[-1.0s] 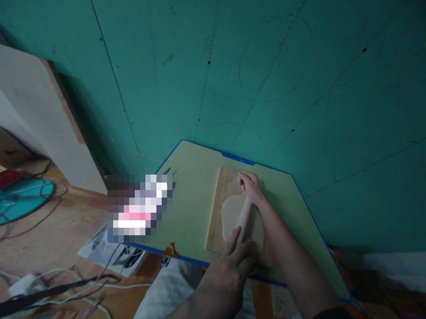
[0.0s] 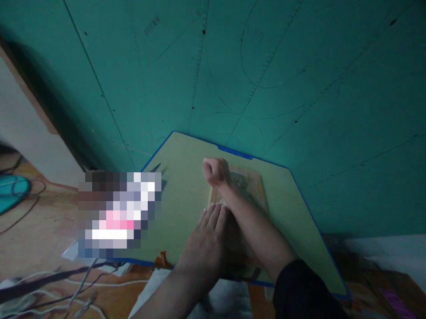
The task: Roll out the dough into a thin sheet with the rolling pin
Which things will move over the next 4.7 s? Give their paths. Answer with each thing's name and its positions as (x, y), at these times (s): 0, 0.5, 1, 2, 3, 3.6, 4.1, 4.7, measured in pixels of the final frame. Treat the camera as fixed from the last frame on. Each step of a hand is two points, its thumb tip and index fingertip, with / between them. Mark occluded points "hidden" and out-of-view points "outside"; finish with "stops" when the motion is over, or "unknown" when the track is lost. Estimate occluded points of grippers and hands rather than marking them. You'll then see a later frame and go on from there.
wooden rolling pin: (215, 202) (236, 206) (229, 205) (227, 212) (215, 215) (235, 241) (228, 234) (237, 248)
left hand: (216, 239)/(228, 208) (217, 246)/(234, 217) (228, 231)/(235, 207) (220, 230)/(235, 207) unknown
right hand: (204, 164)/(209, 172) (238, 181)/(238, 187) (229, 184)/(219, 172) (228, 195)/(218, 178) (229, 200)/(222, 188) (251, 241)/(242, 217) (224, 190)/(218, 191) (232, 215)/(227, 198)

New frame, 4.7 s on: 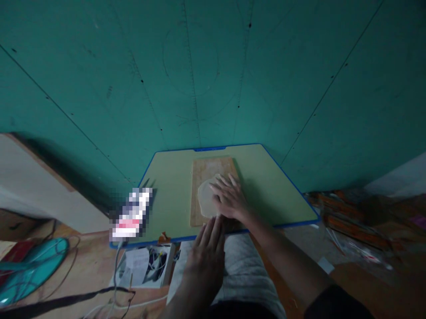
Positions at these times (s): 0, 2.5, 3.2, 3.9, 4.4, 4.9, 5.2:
wooden rolling pin: (222, 216) (235, 213) (226, 222) (219, 201) (217, 205) (212, 199) (206, 197)
left hand: (218, 249)/(226, 224) (222, 185)/(216, 172) (205, 210)/(205, 199) (198, 212)/(195, 211) (201, 207)/(195, 214) (198, 202)/(190, 208) (193, 192)/(187, 200)
right hand: (213, 195)/(208, 185) (254, 228)/(256, 235) (246, 233)/(246, 233) (237, 200)/(239, 198) (235, 190)/(238, 198) (232, 188)/(228, 187) (223, 186)/(222, 177)

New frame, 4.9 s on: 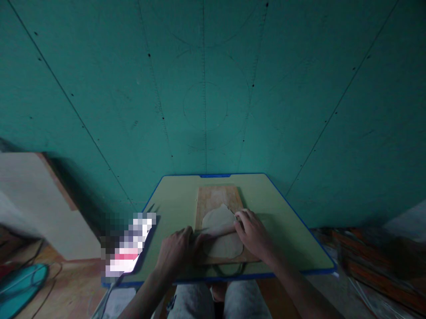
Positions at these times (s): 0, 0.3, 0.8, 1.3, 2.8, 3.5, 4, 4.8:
wooden rolling pin: (216, 232) (209, 228) (212, 220) (214, 233) (218, 227) (227, 221) (226, 210) (227, 220)
left hand: (200, 234)/(192, 240) (197, 223)/(189, 230) (195, 216)/(195, 217) (204, 240)/(195, 241) (200, 233)/(199, 230) (216, 210)/(215, 201) (217, 197)/(216, 190) (217, 213)/(214, 201)
right hand: (237, 221)/(233, 219) (228, 217)/(226, 207) (227, 207)/(222, 198) (233, 234)/(229, 219) (238, 232)/(235, 219) (237, 222)/(238, 208) (237, 200)/(236, 193) (233, 221)/(233, 207)

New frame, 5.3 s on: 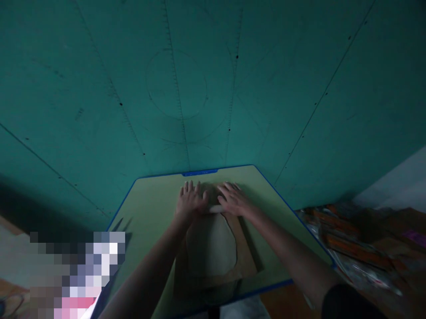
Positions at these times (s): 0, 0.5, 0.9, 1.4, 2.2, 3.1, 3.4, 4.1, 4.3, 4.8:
wooden rolling pin: (214, 209) (214, 230) (213, 245) (210, 226) (206, 232) (199, 220) (199, 218) (212, 252) (216, 261) (206, 258)
left hand: (205, 195)/(203, 185) (207, 236)/(200, 219) (198, 262)/(204, 241) (208, 232)/(202, 224) (195, 237)/(194, 235) (189, 210)/(182, 210) (186, 207)/(178, 209) (203, 269)/(196, 246) (198, 293)/(204, 263) (192, 290)/(199, 261)
right hand: (217, 198)/(217, 187) (227, 241)/(222, 218) (229, 256)/(224, 232) (219, 226)/(216, 211) (228, 219)/(221, 220) (210, 202)/(207, 195) (207, 200)/(204, 194) (235, 247)/(221, 227) (241, 255)/(225, 235) (216, 234)/(205, 225)

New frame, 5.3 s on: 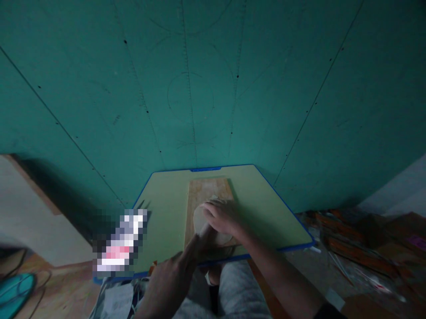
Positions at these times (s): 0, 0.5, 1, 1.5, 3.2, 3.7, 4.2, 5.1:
wooden rolling pin: (205, 234) (224, 233) (237, 242) (246, 234) (250, 215) (249, 210) (228, 192) (228, 224)
left hand: (187, 261)/(198, 237) (193, 226)/(202, 222) (230, 210)/(229, 202) (241, 191)/(237, 191) unknown
right hand: (204, 210)/(199, 210) (247, 245)/(243, 235) (249, 260)/(243, 245) (261, 244)/(256, 242) (264, 232)/(270, 244) (264, 228)/(271, 243) (240, 205)/(240, 214) (240, 234)/(241, 236)

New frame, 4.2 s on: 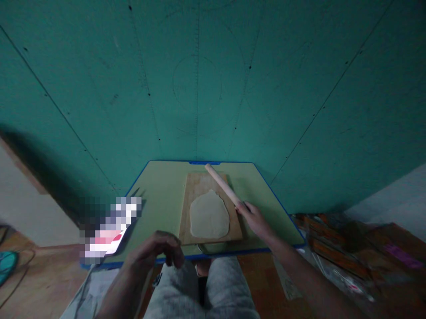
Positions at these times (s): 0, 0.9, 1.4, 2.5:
wooden rolling pin: (226, 188) (223, 220) (217, 219) (226, 207)
left hand: (159, 243)/(172, 248) (198, 209)/(202, 199) (196, 210)/(198, 205) (214, 189)/(217, 183)
right hand: (237, 202)/(236, 211) (235, 231)/(235, 232) (227, 228)/(227, 225) (238, 207)/(239, 213)

